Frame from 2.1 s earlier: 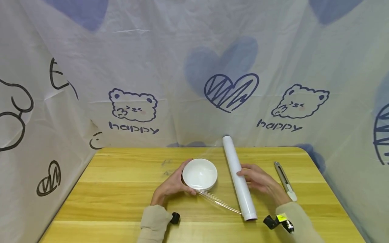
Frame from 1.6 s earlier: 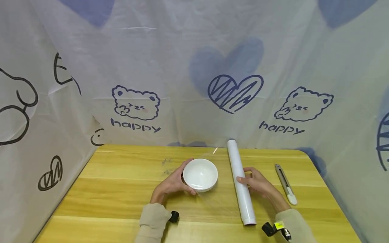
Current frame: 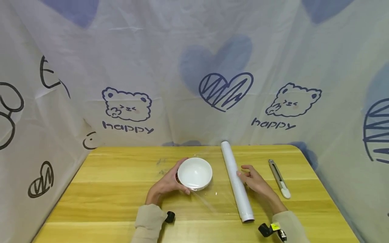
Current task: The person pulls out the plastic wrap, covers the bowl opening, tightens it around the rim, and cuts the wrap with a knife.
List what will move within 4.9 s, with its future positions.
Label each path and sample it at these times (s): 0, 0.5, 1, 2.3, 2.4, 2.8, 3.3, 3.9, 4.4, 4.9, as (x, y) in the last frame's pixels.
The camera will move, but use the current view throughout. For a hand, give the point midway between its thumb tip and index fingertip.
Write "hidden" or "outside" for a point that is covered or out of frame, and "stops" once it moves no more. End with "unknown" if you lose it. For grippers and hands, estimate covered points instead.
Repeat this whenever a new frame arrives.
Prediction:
gray and white utility knife: (279, 179) (278, 176) (275, 172) (261, 167) (261, 167) (259, 166) (230, 158) (223, 155) (228, 153) (228, 155)
left hand: (188, 171) (188, 171) (188, 171) (188, 171) (188, 171) (188, 171) (186, 171) (201, 153) (214, 144) (211, 151)
right hand: (237, 166) (275, 170) (270, 172) (257, 168) (257, 169) (254, 166) (226, 150) (218, 152) (224, 151) (225, 152)

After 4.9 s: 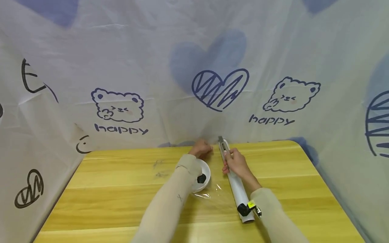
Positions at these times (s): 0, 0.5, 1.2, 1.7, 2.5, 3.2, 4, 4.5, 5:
gray and white utility knife: (226, 155) (225, 153) (224, 149) (223, 150) (224, 156) (224, 162) (225, 167) (225, 171) (227, 175)
right hand: (222, 151) (221, 151) (221, 145) (221, 147) (222, 155) (223, 163) (224, 168) (225, 171) (228, 177)

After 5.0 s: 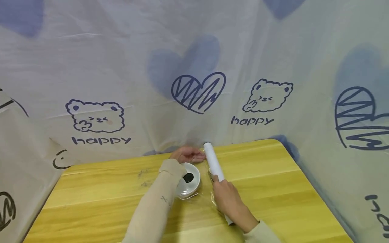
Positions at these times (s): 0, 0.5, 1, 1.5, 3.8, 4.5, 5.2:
gray and white utility knife: (212, 178) (213, 183) (214, 189) (217, 199) (236, 242) (254, 186) (252, 172)
left hand: (201, 151) (201, 151) (201, 150) (201, 150) (196, 150) (173, 167) (174, 178)
right hand: (214, 179) (216, 185) (217, 191) (220, 202) (232, 242) (248, 184) (243, 162)

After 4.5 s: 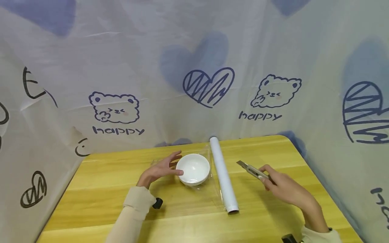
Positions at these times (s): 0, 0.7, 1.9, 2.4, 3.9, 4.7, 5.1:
gray and white utility knife: (259, 175) (258, 164) (258, 170) stops
clear plastic wrap sheet: (201, 176) (200, 176) (200, 175) (200, 175) (195, 173) stops
left hand: (182, 158) (183, 168) stops
right hand: (253, 174) (249, 155) (253, 161) (254, 159) (194, 190) (198, 188) (195, 187)

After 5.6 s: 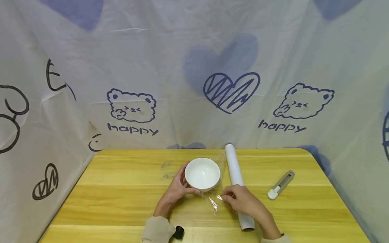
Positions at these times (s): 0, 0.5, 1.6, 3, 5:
right hand: (218, 192) (217, 192) (216, 188) (225, 177) unknown

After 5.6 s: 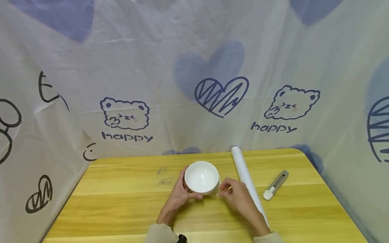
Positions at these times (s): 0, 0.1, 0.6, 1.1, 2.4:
left hand: (194, 177) (194, 177) (194, 177) (196, 177) (201, 181)

